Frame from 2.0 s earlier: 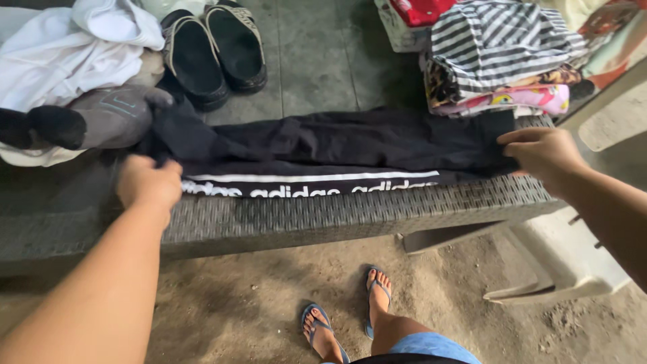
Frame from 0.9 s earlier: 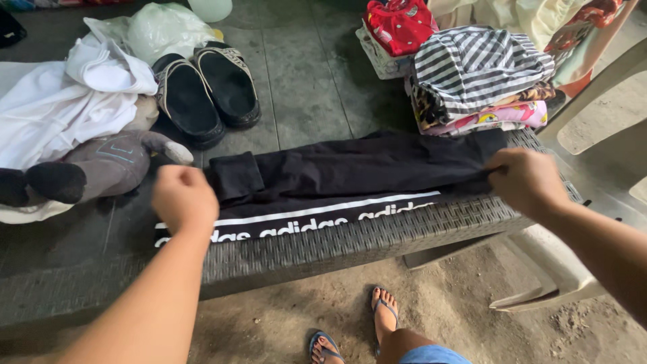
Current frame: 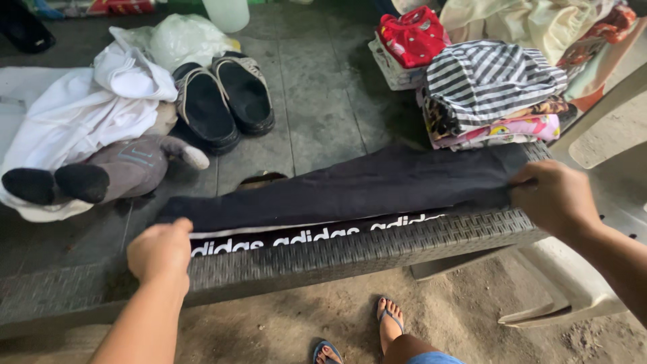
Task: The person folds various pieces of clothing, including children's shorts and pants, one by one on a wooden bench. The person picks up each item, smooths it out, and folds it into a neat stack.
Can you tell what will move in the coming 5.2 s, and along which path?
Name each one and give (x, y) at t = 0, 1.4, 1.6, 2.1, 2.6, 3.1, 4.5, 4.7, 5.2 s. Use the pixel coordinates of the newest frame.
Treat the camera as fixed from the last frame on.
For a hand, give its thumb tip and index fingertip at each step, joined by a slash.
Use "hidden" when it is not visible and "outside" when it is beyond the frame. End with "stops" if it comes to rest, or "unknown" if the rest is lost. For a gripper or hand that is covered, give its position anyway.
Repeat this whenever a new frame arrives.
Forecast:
black Adidas pants: (349, 197) (348, 198) (350, 199) (372, 198) (405, 195) (410, 195) (446, 188) (393, 184) (412, 95)
left hand: (188, 222)/(186, 227) (184, 228)/(170, 246) (178, 233)/(163, 244) (220, 192)/(202, 195) (416, 219)/(393, 199) (318, 207)/(293, 215) (477, 155)/(430, 153) (436, 134)/(428, 157) (439, 27)/(435, 46)
right hand: (517, 192)/(514, 179) (473, 205)/(464, 197) (484, 196)/(475, 195) (459, 208)/(465, 188) (503, 197)/(538, 171) (374, 248)/(366, 210) (483, 159)/(475, 170) (443, 141)/(425, 161) (513, 25)/outside

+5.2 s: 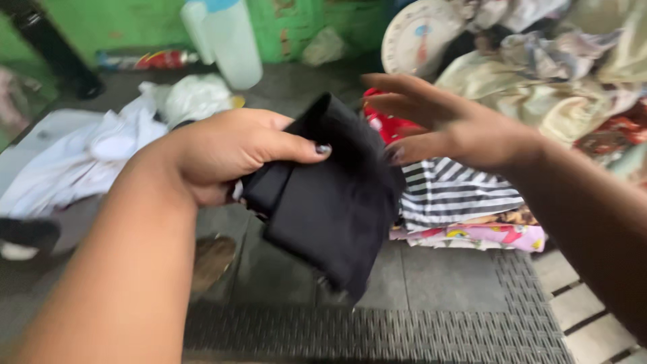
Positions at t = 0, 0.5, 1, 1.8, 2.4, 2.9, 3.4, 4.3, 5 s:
black Adidas pants: (329, 197) (389, 141) (462, 183) (451, 173) (471, 177) stops
white underwear with blue waistband: (551, 54) (551, 54) (551, 54) (551, 54) (551, 54) (510, 67) (338, 135) (306, 175) (275, 158)
left hand: (314, 153)/(328, 163) (306, 128)/(349, 148) (411, 152)/(404, 158) (464, 206)/(456, 155) (486, 117)/(472, 107) (481, 67)/(478, 78) (281, 138)/(284, 134) (300, 233)/(301, 206) (223, 134)/(233, 133)
right hand: (399, 156)/(365, 83) (432, 98)/(419, 100) (531, 164)/(532, 169) (467, 187)/(476, 150) (552, 85)/(555, 90) (523, 52)/(525, 44) (420, 102)/(413, 99) (328, 130)/(330, 120) (335, 146)/(332, 131)

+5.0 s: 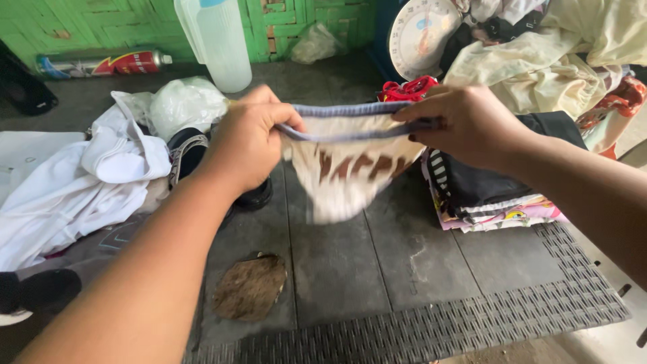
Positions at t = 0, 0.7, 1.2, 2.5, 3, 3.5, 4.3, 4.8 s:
white underwear with blue waistband: (346, 157) (362, 198) (349, 210) (350, 210) (349, 202) (362, 225) (368, 233) (345, 224)
left hand: (282, 135)/(294, 134) (299, 187)/(296, 180) (313, 256)/(308, 246) (335, 247)/(334, 237) (326, 215)/(332, 211) (321, 208)/(319, 216) (371, 222)/(363, 190) (339, 225)/(352, 209)
right hand: (414, 137)/(404, 122) (426, 163)/(426, 163) (416, 243)/(413, 238) (379, 244)/(369, 228) (384, 219)/(374, 206) (386, 205)/(389, 202) (379, 206)/(374, 201) (367, 230)/(357, 213)

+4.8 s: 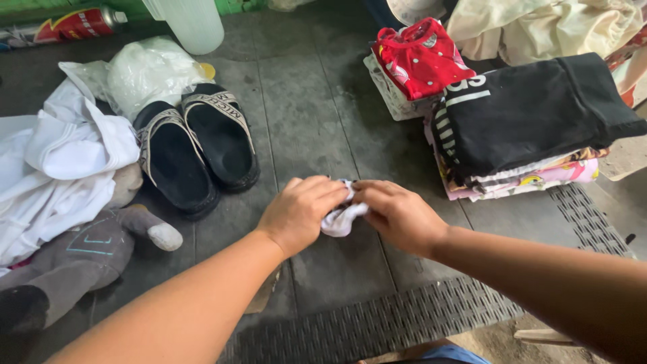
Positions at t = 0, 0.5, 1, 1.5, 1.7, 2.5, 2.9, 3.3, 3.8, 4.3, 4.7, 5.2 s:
white underwear with blue waistband: (342, 210) (346, 179) (366, 175) (360, 147) (361, 132) (380, 116) (389, 121) (384, 120) (357, 93) (359, 135) (368, 150) (379, 147)
left hand: (334, 211)/(348, 193) (335, 171)/(320, 168) (368, 203)/(372, 167) (350, 140)/(349, 138) (350, 122)/(351, 124) (360, 114)/(365, 109) (377, 72)/(375, 50) (354, 110)/(333, 84) (317, 63)/(323, 74) (295, 81)/(321, 92) (332, 106)/(311, 110) (365, 151)/(352, 143)
right hand: (366, 216)/(355, 197) (360, 176)/(369, 169) (371, 180)/(386, 162) (365, 150)/(371, 141) (367, 145)/(364, 150) (374, 107)/(400, 68) (377, 98)/(367, 98) (400, 61)/(399, 57) (376, 91)/(378, 92) (376, 82)/(351, 100) (381, 123)/(375, 127) (458, 100)/(454, 98)

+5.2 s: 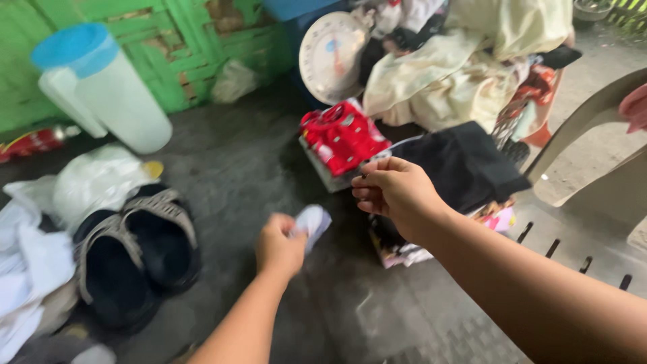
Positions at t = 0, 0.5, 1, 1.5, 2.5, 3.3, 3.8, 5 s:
white underwear with blue waistband: (311, 224) hidden hidden hidden hidden hidden (310, 241) (310, 241)
bunch of red and white clothes: hidden outside outside outside (464, 59) outside (201, 206) (209, 248)
green polka-dot shorts: hidden outside outside outside outside outside (198, 120) (187, 128)
left hand: (307, 225)/(294, 219) (401, 72)/(393, 56) outside (480, 10)/(477, 10) (472, 29)/(456, 16) (386, 57)/outside (214, 248)/(181, 188) (177, 158)/(183, 146)
right hand: (369, 173)/(367, 170) (458, 64)/(455, 69) (512, 11)/(507, 16) outside (486, 69)/(474, 75) outside (266, 158)/(265, 151) (227, 119)/(214, 134)

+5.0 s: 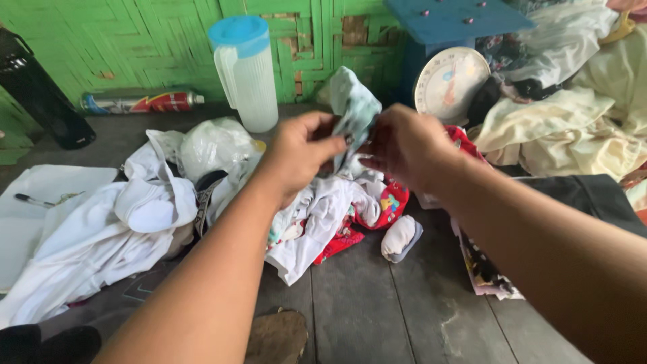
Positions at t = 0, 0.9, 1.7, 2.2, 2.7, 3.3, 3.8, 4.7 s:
green polka-dot shorts: (352, 113) (305, 118) (354, 193) (340, 208) (341, 212) (343, 238) (363, 203) (386, 191)
left hand: (346, 135)/(347, 128) (301, 93)/(295, 85) (284, 129)/(340, 145) (357, 267)/(338, 264) (311, 231)/(298, 220) (273, 191)/(254, 182) (272, 149)/(254, 148) (311, 189)/(327, 187)
right hand: (381, 114)/(367, 124) (326, 149)/(321, 141) (411, 227)/(409, 212) (435, 232)/(422, 217) (424, 287)/(401, 255) (411, 174)/(415, 161) (456, 132)/(443, 134) (439, 138)/(434, 139)

